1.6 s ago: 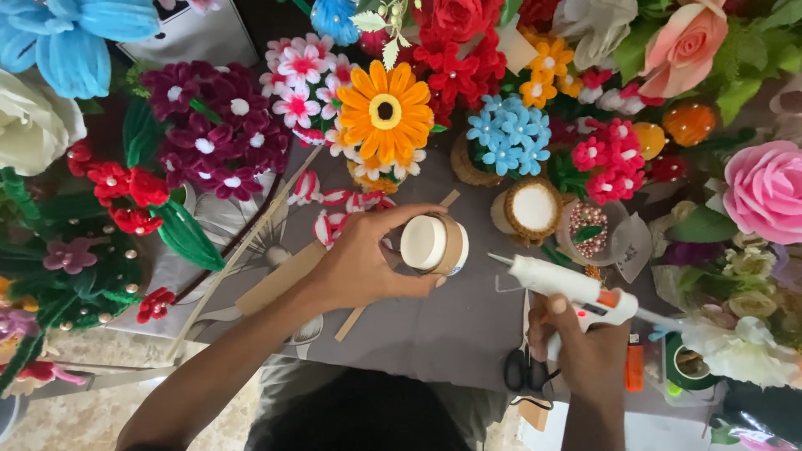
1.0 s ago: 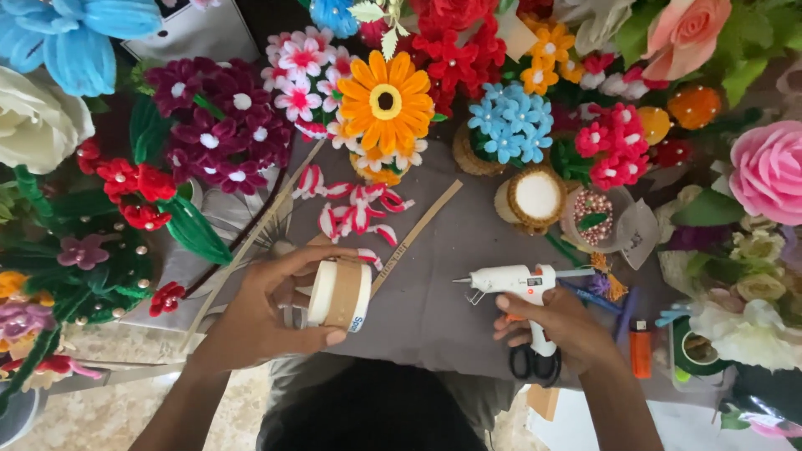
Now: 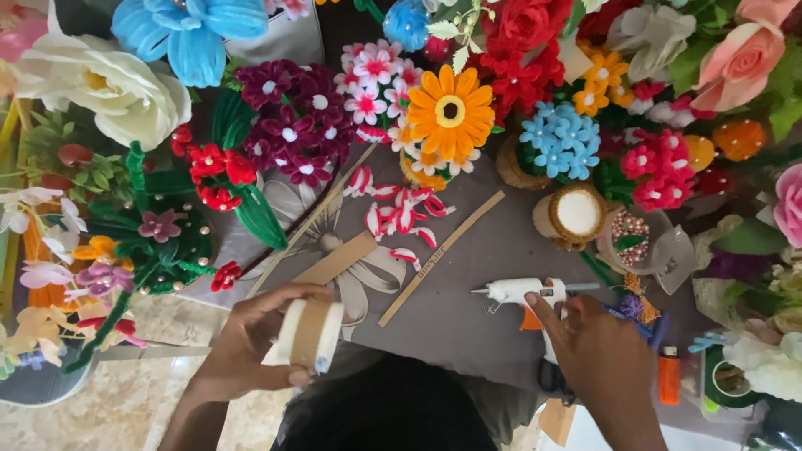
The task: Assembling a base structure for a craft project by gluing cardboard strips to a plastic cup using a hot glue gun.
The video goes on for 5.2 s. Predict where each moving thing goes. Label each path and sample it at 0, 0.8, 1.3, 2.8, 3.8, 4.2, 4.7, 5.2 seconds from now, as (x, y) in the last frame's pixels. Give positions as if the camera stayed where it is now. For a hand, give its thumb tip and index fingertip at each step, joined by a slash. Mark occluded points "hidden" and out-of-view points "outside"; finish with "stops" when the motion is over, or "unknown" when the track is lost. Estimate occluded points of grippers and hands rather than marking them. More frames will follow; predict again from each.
white plastic cup wrapped in cardboard: (311, 335) (226, 290) (257, 226) (487, 241) (487, 244) (485, 243) (485, 251) (481, 256)
wide cardboard strip: (336, 261) (302, 287) (378, 303) (533, 258) (524, 250) (525, 252) (546, 268) (535, 272)
left hand: (308, 371)/(324, 294) (209, 347)/(246, 234) (286, 289)/(243, 175) (483, 261)/(498, 216) (479, 253)/(506, 244) (488, 265)/(496, 235) (501, 279)/(494, 222) (499, 288)/(492, 231)
right hand: (531, 304)/(563, 331) (325, 282)/(317, 271) (390, 314)/(386, 303) (511, 265)/(522, 248) (506, 265)/(518, 268) (509, 264)/(515, 261) (528, 294)/(534, 259) (531, 284)/(524, 258)

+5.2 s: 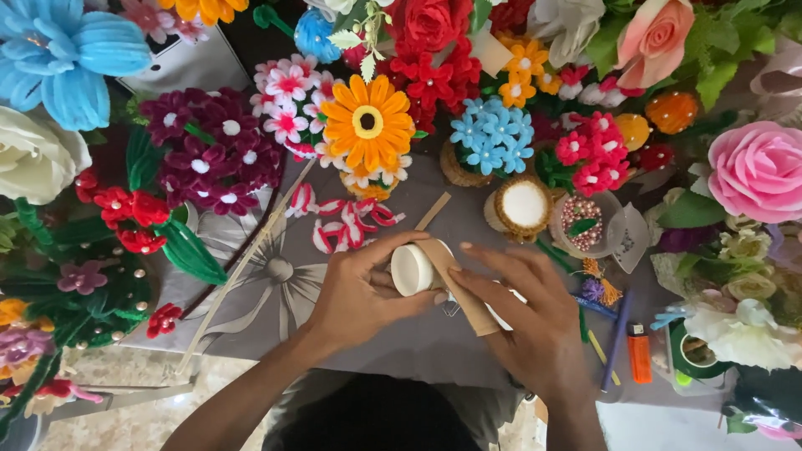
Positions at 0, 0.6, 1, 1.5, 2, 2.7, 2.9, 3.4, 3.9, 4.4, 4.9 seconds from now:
white plastic cup wrapped in cardboard: (420, 268) (424, 275) (417, 278) (417, 274) (416, 271) (416, 272) (418, 275) (422, 280) (426, 289) (425, 295) (405, 269)
wide cardboard strip: (459, 286) (461, 277) (461, 273) (456, 276) (452, 270) (454, 258) (456, 258) (458, 259) (462, 261) (456, 266) (430, 239)
left hand: (440, 300)/(429, 240) (441, 304)/(441, 255) (428, 307)/(424, 244) (432, 313)/(429, 248) (433, 306)/(428, 248) (438, 306)/(426, 255) (442, 313)/(424, 257) (447, 312)/(436, 260) (449, 314)/(439, 271) (451, 321)/(439, 272) (424, 275)/(420, 243)
right hand: (471, 292)/(457, 268) (472, 294)/(456, 266) (465, 286)/(453, 265) (459, 289)/(444, 262) (450, 282)/(444, 266) (449, 269)/(443, 266) (453, 264)/(444, 265) (455, 264)/(443, 264) (448, 279)/(441, 276) (445, 281)/(433, 277) (500, 326)/(529, 320)

